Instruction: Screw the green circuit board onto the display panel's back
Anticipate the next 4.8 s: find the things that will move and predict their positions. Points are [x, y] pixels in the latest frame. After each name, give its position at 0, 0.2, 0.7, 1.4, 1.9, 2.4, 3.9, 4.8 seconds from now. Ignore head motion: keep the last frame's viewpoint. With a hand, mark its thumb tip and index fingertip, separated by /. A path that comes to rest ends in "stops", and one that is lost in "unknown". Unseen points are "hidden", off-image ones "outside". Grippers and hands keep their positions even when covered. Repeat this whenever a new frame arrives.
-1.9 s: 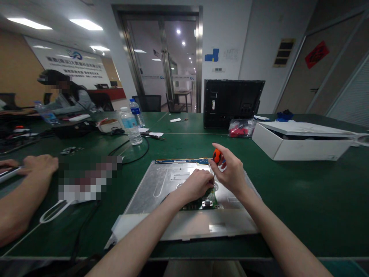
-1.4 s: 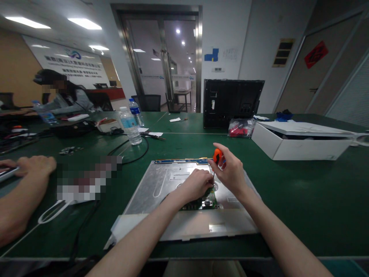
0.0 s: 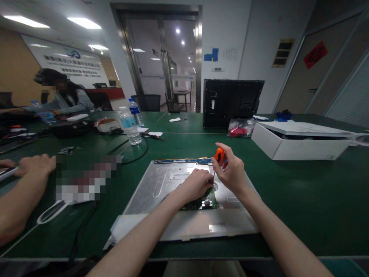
orange-handled screwdriver: [219, 158] [218, 159] [215, 158] [217, 157] [216, 158] [217, 157] [222, 155] [229, 164]
left hand: [211, 185]/[212, 186] [211, 185]/[213, 186] [210, 185]/[211, 186] [210, 184]/[212, 185] [210, 184]/[212, 186] [210, 185]/[212, 186] [189, 183]/[194, 186] [212, 202]/[217, 205]
right hand: [214, 159]/[215, 146] [212, 159]/[214, 146] [212, 159]/[213, 142] [215, 160]/[213, 143] [213, 160]/[213, 145] [214, 160]/[213, 145] [219, 156]/[221, 143] [225, 164]/[228, 152]

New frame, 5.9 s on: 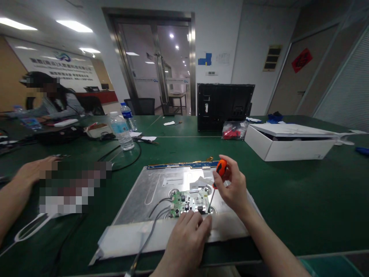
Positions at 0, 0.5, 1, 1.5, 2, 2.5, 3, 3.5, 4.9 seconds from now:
orange-handled screwdriver: [220, 171] [218, 171] [218, 171] [218, 173] [218, 173] [216, 177] stops
right hand: [215, 173]/[218, 159] [212, 173]/[214, 160] [213, 173]/[215, 160] [213, 175]/[215, 161] [213, 175]/[215, 161] [210, 179]/[213, 165] [208, 182]/[212, 166] stops

